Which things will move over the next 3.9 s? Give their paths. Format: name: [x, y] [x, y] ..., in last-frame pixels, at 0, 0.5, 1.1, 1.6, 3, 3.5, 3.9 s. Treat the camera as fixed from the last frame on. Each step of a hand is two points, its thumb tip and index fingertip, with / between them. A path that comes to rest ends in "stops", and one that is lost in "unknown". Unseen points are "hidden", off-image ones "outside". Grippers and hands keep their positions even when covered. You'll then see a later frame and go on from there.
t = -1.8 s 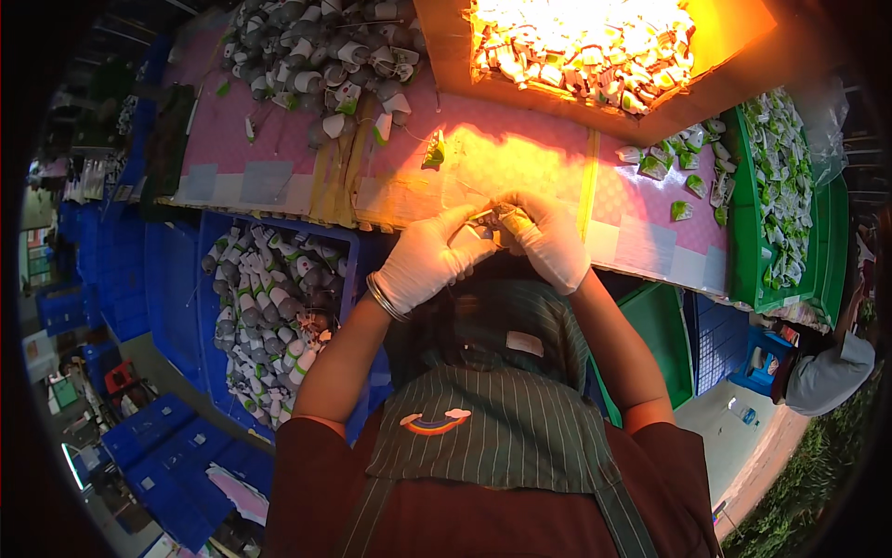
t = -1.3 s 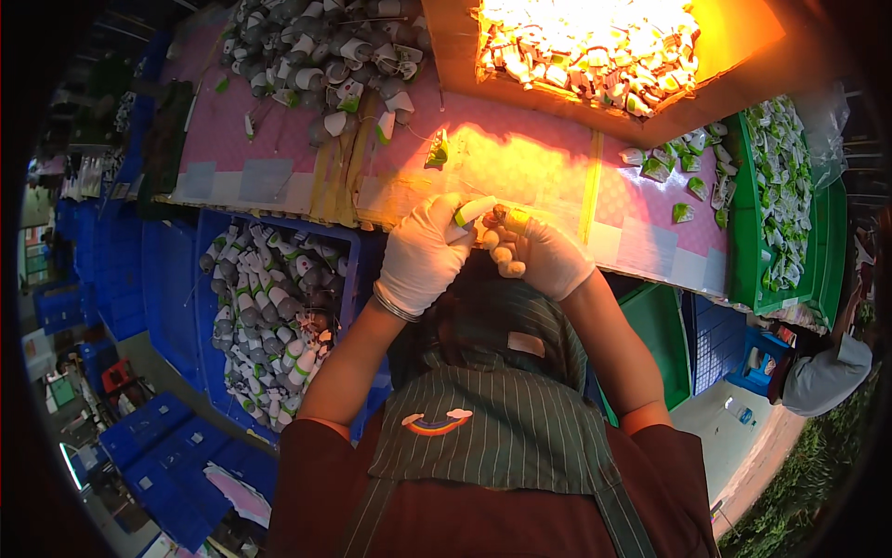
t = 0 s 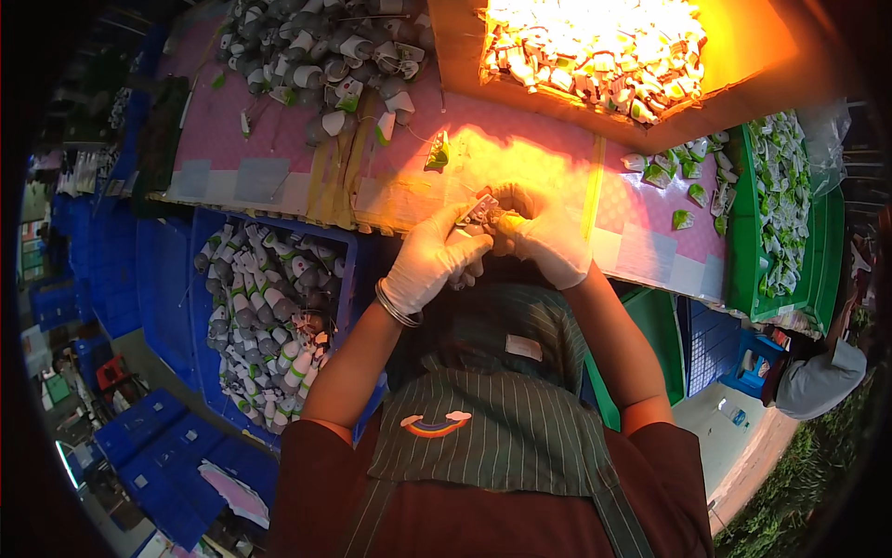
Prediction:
grey and white toy body with wire: [467, 237] [466, 230] [449, 211] [445, 230] [501, 222] [482, 224] [481, 227]
white toy head piece: hidden hidden hidden [554, 39] [529, 171] [511, 163] [506, 160]
green and white plastic cover: [682, 220] [682, 220] [682, 220] [682, 220] [682, 220] [682, 220] [568, 221]
left hand: [487, 243]/[487, 219] [490, 238]/[484, 199] [470, 213]/[466, 191] [463, 221]/[466, 207] [513, 235]/[501, 201] [503, 226]/[496, 217] [508, 237]/[499, 202]
right hand: [487, 211]/[480, 207] [489, 211]/[481, 201] [565, 19]/[573, 18] [554, 47]/[539, 35] [521, 189]/[513, 183] [672, 214]/[689, 211] [557, 211]/[560, 204]

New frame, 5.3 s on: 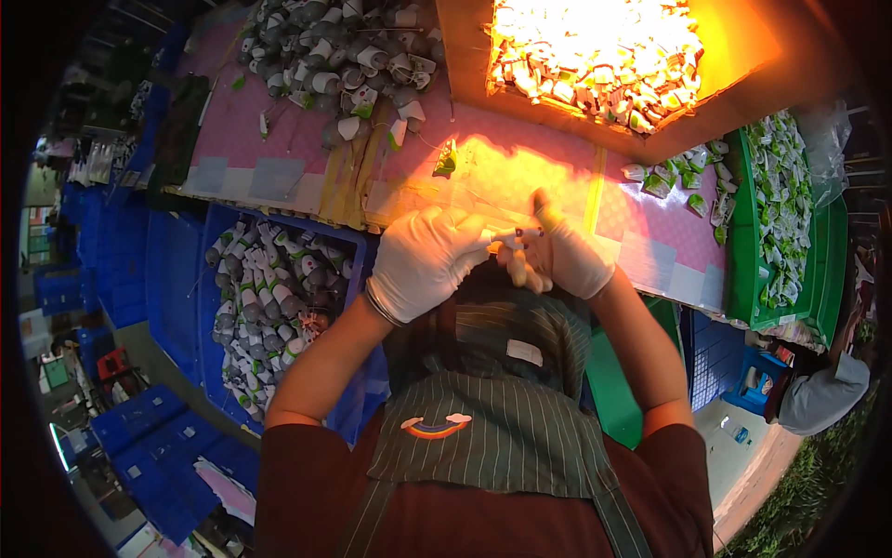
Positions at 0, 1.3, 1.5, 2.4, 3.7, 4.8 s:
grey and white toy body with wire: [477, 244] [269, 182] stops
grey and white toy body with wire: [347, 128] [347, 128] [354, 139] [449, 248] [449, 230] [480, 239]
white toy head piece: [519, 239] [285, 139] stops
left hand: [481, 253]/[477, 236] [342, 142]/[335, 120] [362, 147]/[358, 129] [463, 231]/[463, 231] [472, 230]/[468, 196] [491, 246]/[489, 207]
right hand: [537, 191]/[500, 245] [456, 189]/[446, 173] [465, 202]/[456, 183] [482, 214]/[487, 237] [489, 213]/[469, 233] [506, 231]/[494, 212]

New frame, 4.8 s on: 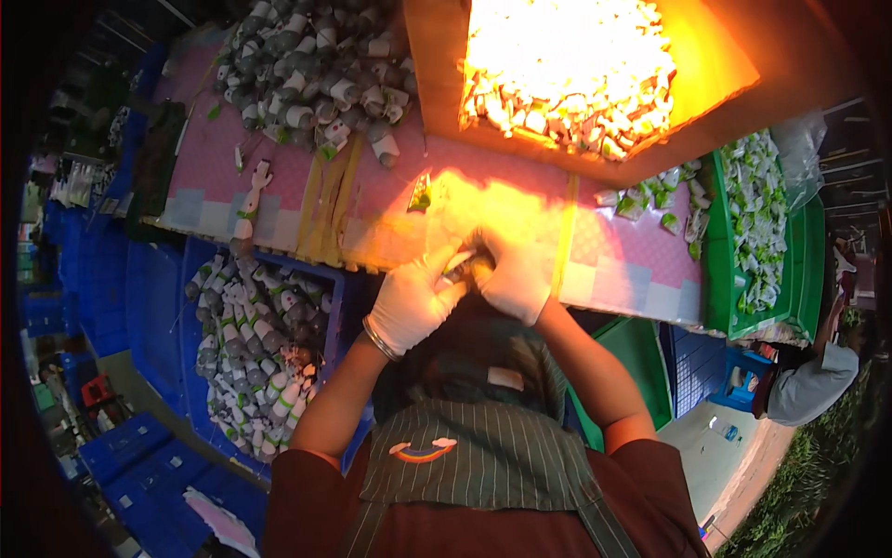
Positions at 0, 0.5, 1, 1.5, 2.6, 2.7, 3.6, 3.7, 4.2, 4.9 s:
grey and white toy body with wire: [453, 275] [464, 259] [432, 260] [434, 245] [477, 277] [481, 273] [452, 269] [453, 268] [464, 271] [458, 289]
white toy head piece: hidden hidden hidden [490, 204] [516, 243] [521, 238] [474, 214] [477, 212] [502, 218] [495, 258]
green and white plastic cover: [630, 205] [630, 205] [630, 205] [630, 205] [630, 205] [630, 205] [626, 204] [625, 204] [504, 272] [467, 281]
left hand: [464, 281]/[461, 242] [494, 263]/[493, 223] [460, 257]/[456, 216] [470, 238]/[461, 210] [496, 287]/[490, 263] [498, 285]/[493, 255] [475, 282]/[467, 254] [475, 283]/[467, 252] [476, 284]/[473, 244] [480, 296]/[477, 266]
right hand: [479, 263]/[466, 246] [569, 29]/[563, 18] [549, 52]/[545, 41] [517, 198]/[519, 192] [501, 254]/[488, 235] [503, 247]/[492, 231] [624, 218]/[626, 202] [623, 216]/[626, 200] [504, 275]/[504, 258] [469, 273]/[475, 273]

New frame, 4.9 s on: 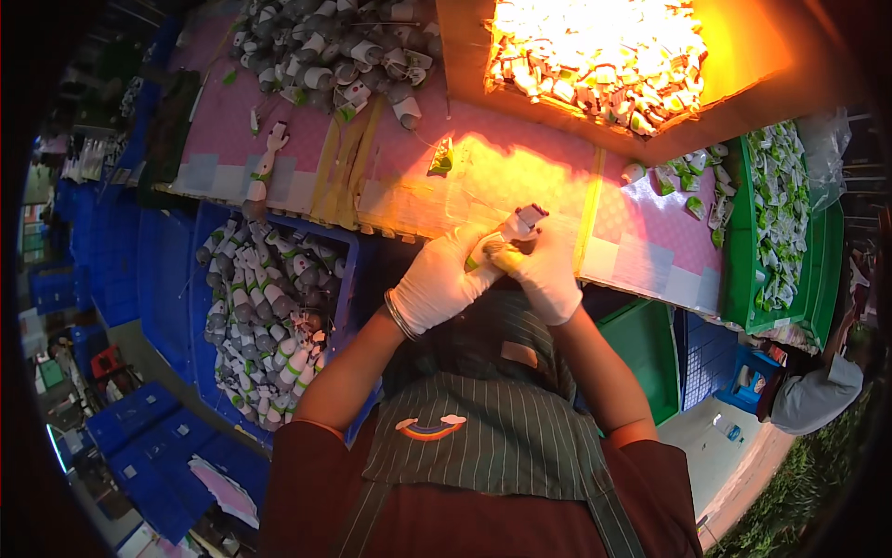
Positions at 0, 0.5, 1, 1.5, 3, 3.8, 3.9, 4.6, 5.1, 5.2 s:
grey and white toy body with wire: [481, 254] [476, 258] [431, 243] [274, 171] stops
grey and white toy body with wire: [406, 109] [406, 109] [406, 109] [406, 109] [476, 230] [461, 231] [461, 231] [469, 231] [469, 239] [469, 240]
white toy head piece: [523, 223] [516, 257] [468, 202] [297, 135] stops
green and white plastic cover: [491, 247] [485, 256] [428, 238] hidden hidden hidden hidden hidden hidden hidden
green and white plastic shell piece: [440, 159] [440, 159] [440, 159] [440, 159] [504, 219] [476, 208] [476, 208] [475, 210] [472, 215] [472, 217]
left hand: [502, 264]/[501, 233] [474, 270]/[469, 253] [462, 254]/[453, 236] [289, 171]/[278, 148] [499, 236]/[493, 207] [469, 233]/[475, 199] [469, 234]/[475, 200] [488, 237]/[484, 203] [487, 249]/[488, 221] [488, 250]/[487, 221]
right hand: [493, 239]/[498, 241] [500, 267]/[498, 261] [512, 211]/[505, 191] [473, 186]/[463, 160] [518, 208]/[511, 202] [506, 214]/[479, 226] [506, 213]/[480, 225] [495, 207]/[496, 193] [487, 219]/[479, 211] [485, 218]/[479, 212]

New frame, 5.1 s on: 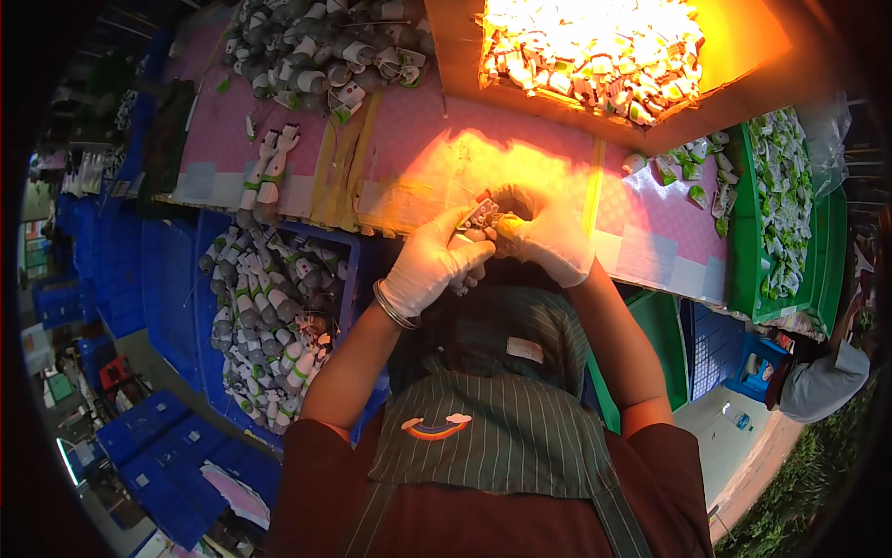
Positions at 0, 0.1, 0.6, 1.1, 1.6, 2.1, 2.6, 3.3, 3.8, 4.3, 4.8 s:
grey and white toy body with wire: [470, 237] [470, 239] [482, 224] [473, 213] [458, 221] [442, 228] [483, 238] [498, 230] [489, 226] [484, 232] [474, 230]
white toy head piece: hidden hidden hidden hidden hidden [547, 133] [530, 212] [529, 180] [519, 168] [512, 172] [508, 167]
green and white plastic cover: [633, 163] [633, 163] [633, 163] [633, 163] [633, 163] [633, 163] [633, 163] [633, 163] [637, 163] [620, 165] [506, 231]
left hand: [489, 247]/[489, 218] [490, 248]/[488, 218] [490, 239]/[491, 199] [490, 219]/[487, 176] [482, 227]/[471, 177] [468, 228]/[463, 198] [505, 249]/[499, 216] [515, 242]/[509, 202] [509, 233]/[502, 223] [506, 241]/[501, 222] [491, 236]/[487, 195]
right hand: [488, 217]/[479, 208] [485, 215]/[479, 210] [499, 208]/[491, 200] [555, 19]/[551, 6] [555, 21]/[551, 5] [549, 139]/[539, 114] [513, 229]/[510, 201] [521, 199]/[517, 186] [641, 174]/[632, 158] [618, 170]/[620, 165] [495, 221]/[494, 208]

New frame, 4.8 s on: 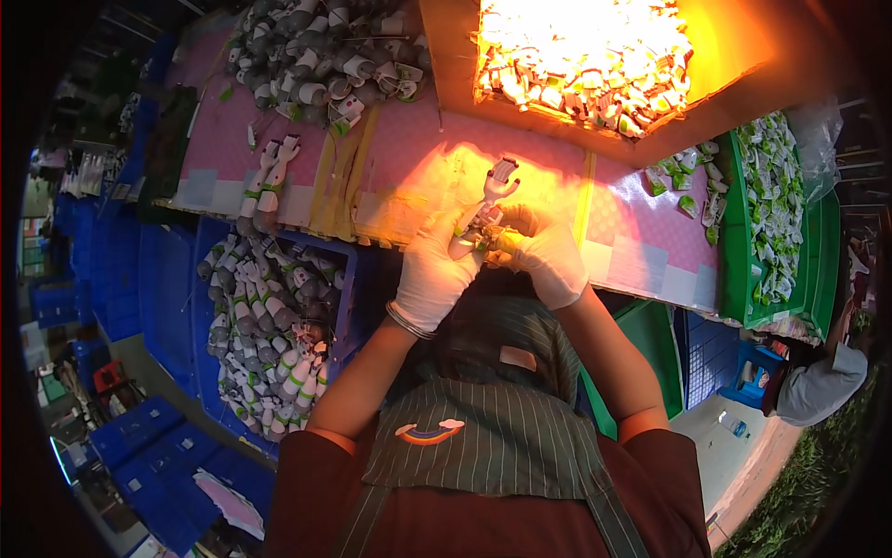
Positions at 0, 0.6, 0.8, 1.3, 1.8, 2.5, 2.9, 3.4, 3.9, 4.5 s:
grey and white toy body with wire: [251, 197] [251, 197] [251, 197] [251, 197] [251, 197] [185, 266] hidden hidden hidden hidden
grey and white toy body with wire: [269, 193] [269, 193] [269, 193] [269, 193] [232, 226] [197, 263] hidden hidden hidden hidden
grey and white toy body with wire: [467, 240] [473, 257] [466, 264] [441, 304] [281, 192] [196, 268] hidden hidden hidden hidden
grey and white toy body with wire: hidden hidden hidden hidden hidden hidden hidden [310, 75] [399, 144] [467, 253]
white toy head piece: [269, 153] [269, 153] [269, 153] [269, 153] [269, 153] [184, 246] hidden hidden hidden hidden
white toy head piece: [288, 149] [288, 149] [288, 149] [288, 149] [288, 149] [199, 237] hidden hidden hidden hidden
white toy head piece: [500, 179] [510, 228] [505, 258] [484, 265] [296, 147] hidden hidden hidden hidden hidden
green and white plastic cover: [498, 240] [480, 252] [475, 258] hidden hidden hidden hidden hidden hidden hidden
left hand: [484, 246]/[480, 206] [491, 267]/[487, 237] [477, 273]/[474, 244] [469, 272]/[478, 294] [308, 189]/[290, 181] [213, 283]/[192, 271] [227, 310]/[202, 293] [307, 95]/[315, 78] [405, 169]/[404, 132] [481, 249]/[474, 236]
right hand: [487, 231]/[486, 219] [489, 247]/[489, 243] [519, 218]/[495, 263] [494, 279]/[486, 265] [520, 231]/[520, 210] [529, 230]/[525, 215] [501, 229]/[497, 217] [503, 254]/[497, 242] [486, 222]/[483, 206] [509, 219]/[502, 228]

